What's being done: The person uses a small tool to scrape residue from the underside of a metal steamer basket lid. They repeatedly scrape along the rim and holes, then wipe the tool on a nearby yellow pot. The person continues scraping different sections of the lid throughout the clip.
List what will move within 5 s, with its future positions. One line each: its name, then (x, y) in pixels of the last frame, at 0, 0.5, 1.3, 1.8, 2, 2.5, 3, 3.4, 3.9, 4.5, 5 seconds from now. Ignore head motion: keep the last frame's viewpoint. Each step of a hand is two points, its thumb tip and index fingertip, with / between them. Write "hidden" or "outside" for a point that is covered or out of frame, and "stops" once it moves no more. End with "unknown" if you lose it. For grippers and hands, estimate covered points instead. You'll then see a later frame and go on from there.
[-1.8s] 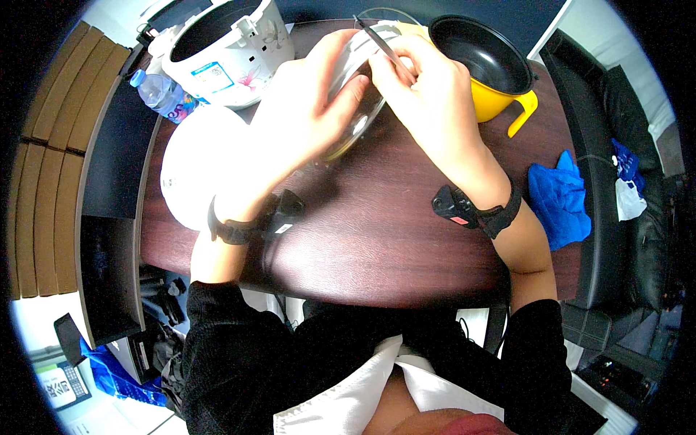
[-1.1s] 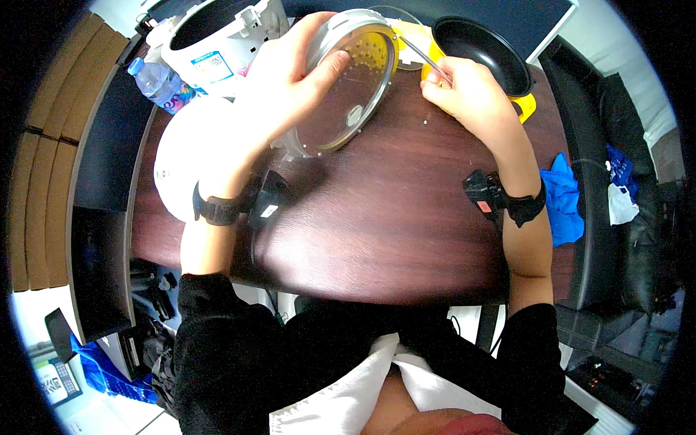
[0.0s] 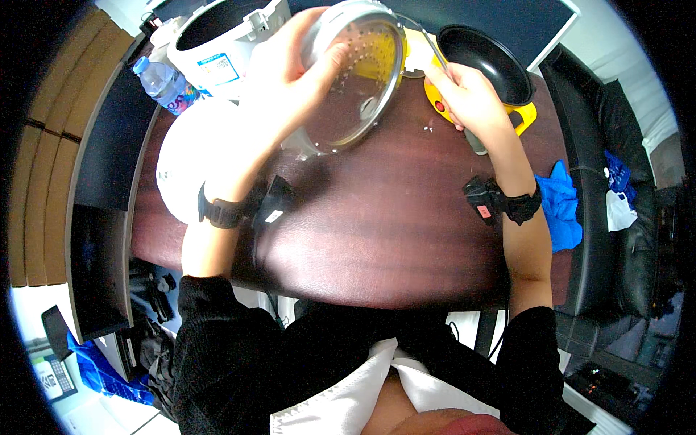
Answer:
round metal cooker lid with white plastic rim: (350, 78) (364, 56) (372, 89) (355, 78) (356, 79) (356, 87) (355, 90) (354, 88) (361, 91) stops
gray-handled flathead screwdriver: (454, 89) (487, 71) (464, 73) (429, 102) (414, 117) (405, 132) (410, 140) (430, 102) (422, 130) (429, 132) (427, 140)
left hand: (346, 44)/(322, 9) (297, 17)/outside (366, 75)/(360, 41) (347, 61)/(335, 29) (348, 63)/(336, 29) (350, 68)/(336, 30) (353, 72)/(342, 30) (352, 71)/(341, 29) (366, 80)/(351, 38) (368, 86)/(353, 51) (371, 85)/(357, 52)
right hand: (425, 69)/(436, 90) (457, 40)/(444, 51) (430, 57)/(435, 50) (414, 65)/(416, 112) (395, 80)/(401, 131) (385, 95)/(397, 149) (389, 94)/(409, 153) (395, 92)/(413, 112) (395, 81)/(418, 133) (391, 89)/(401, 124) (397, 82)/(409, 135)

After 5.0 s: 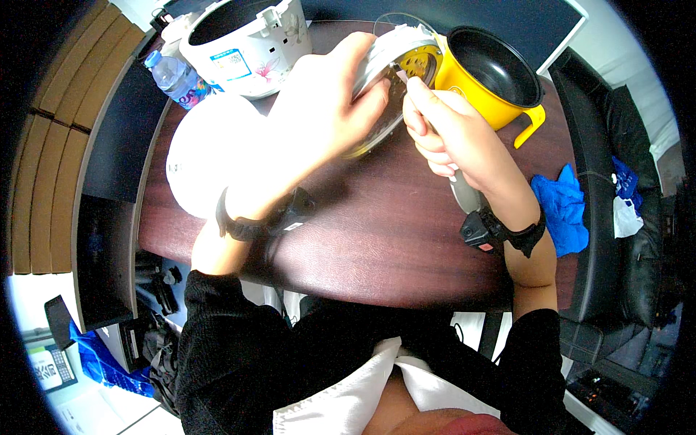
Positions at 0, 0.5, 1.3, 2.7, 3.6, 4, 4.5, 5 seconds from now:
gray-handled flathead screwdriver: (438, 138) (435, 141) (440, 131) (466, 149) (449, 116) (457, 109) (450, 117) (466, 93)
left hand: (385, 83)/(372, 50) (383, 88)/(371, 50) (382, 75)/(374, 41) (375, 72)/(365, 41) (379, 74)/(370, 41) (380, 77)/(369, 38) stops
right hand: (410, 80)/(421, 133) (405, 82)/(411, 135) (412, 85)/(416, 131) (475, 100)/(459, 122) (422, 84)/(447, 142) (423, 81)/(449, 139) (412, 84)/(433, 129) (425, 86)/(435, 87)

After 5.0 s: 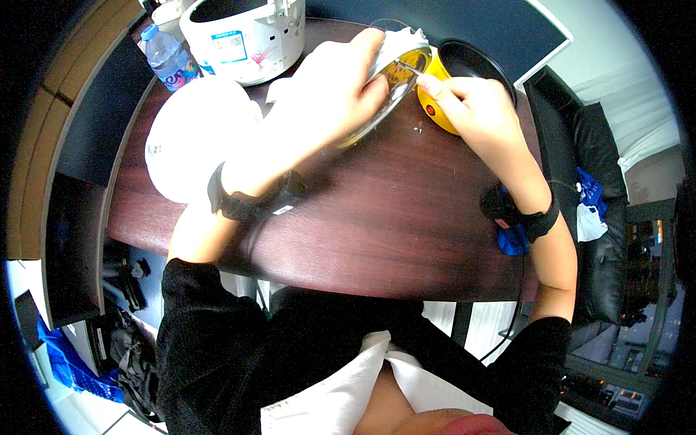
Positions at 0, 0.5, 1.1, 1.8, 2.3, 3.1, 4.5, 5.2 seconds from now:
gray-handled flathead screwdriver: (457, 98) (427, 139) (424, 145) (427, 149) (431, 139) (442, 125) (428, 143) (442, 132)
right hand: (422, 88)/(428, 90) (418, 92)/(410, 115) (414, 91)/(413, 121) (415, 95)/(411, 127) (403, 88)/(402, 119) (426, 80)/(419, 121) (407, 82)/(407, 124) (423, 82)/(421, 117)

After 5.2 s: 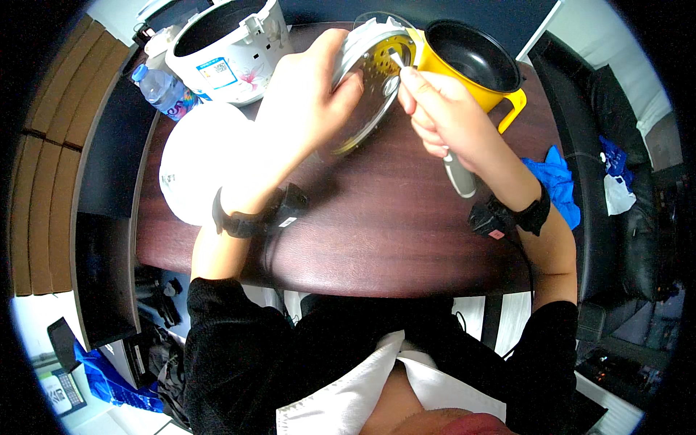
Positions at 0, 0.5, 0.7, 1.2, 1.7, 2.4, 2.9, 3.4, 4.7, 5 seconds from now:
round metal cooker lid with white plastic rim: (359, 87) (357, 86) (359, 86) (360, 87) (359, 86) (357, 86) (356, 86) (348, 71) (352, 75) (349, 80)
gray-handled flathead screwdriver: (436, 123) (418, 136) (435, 109) (426, 134) (418, 139) (417, 137) (423, 115) (428, 117) hidden (391, 128)
left hand: (357, 74)/(351, 42) (358, 77)/(347, 43) (360, 75)/(349, 41) (361, 76)/(350, 43) (359, 77)/(348, 43) (358, 76)/(347, 44) (366, 67)/(347, 41) (337, 60)/(321, 47) (342, 78)/(340, 46) (340, 79)/(338, 47)
right hand: (405, 73)/(410, 110) (385, 80)/(395, 122) (384, 83)/(394, 94) (394, 83)/(397, 124) (392, 77)/(395, 118) (381, 80)/(392, 123) (383, 79)/(391, 107) (410, 68)/(406, 106) unknown

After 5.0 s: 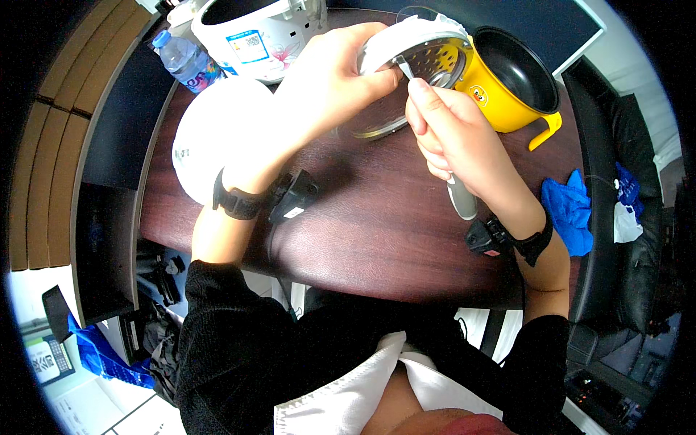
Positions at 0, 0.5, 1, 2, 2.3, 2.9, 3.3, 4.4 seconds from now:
gray-handled flathead screwdriver: (442, 136) (446, 139) (444, 141) (482, 96) (484, 88) (436, 130) (436, 135) (477, 116)
left hand: (393, 74)/(391, 39) (404, 38)/(403, 38) (402, 37)/(400, 42) (393, 27)/(381, 45) (399, 29)/(389, 39) (400, 30)/(390, 48) (399, 31)/(390, 49) (410, 37)/(396, 41)
right hand: (414, 80)/(420, 130) (424, 81)/(427, 131) (421, 84)/(425, 133) (423, 75)/(447, 75) (422, 74)/(448, 72) (418, 66)/(437, 125) (416, 69)/(434, 127) (444, 49)/(468, 113)

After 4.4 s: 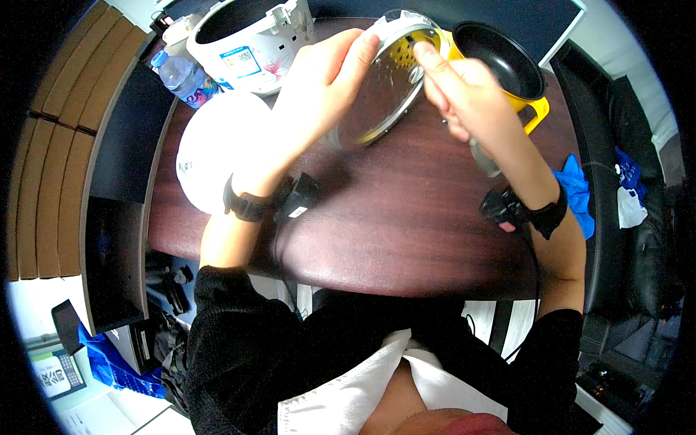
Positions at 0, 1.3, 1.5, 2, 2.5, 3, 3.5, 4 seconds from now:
gray-handled flathead screwdriver: (455, 105) (409, 138) (413, 134) (410, 136) (427, 122) (460, 103) (417, 142) hidden
right hand: (415, 46)/(446, 104) (396, 85)/(400, 127) (396, 76)/(402, 118) (392, 77)/(400, 119) (385, 74)/(403, 115) (400, 76)/(425, 98) (397, 72)/(406, 119) unknown

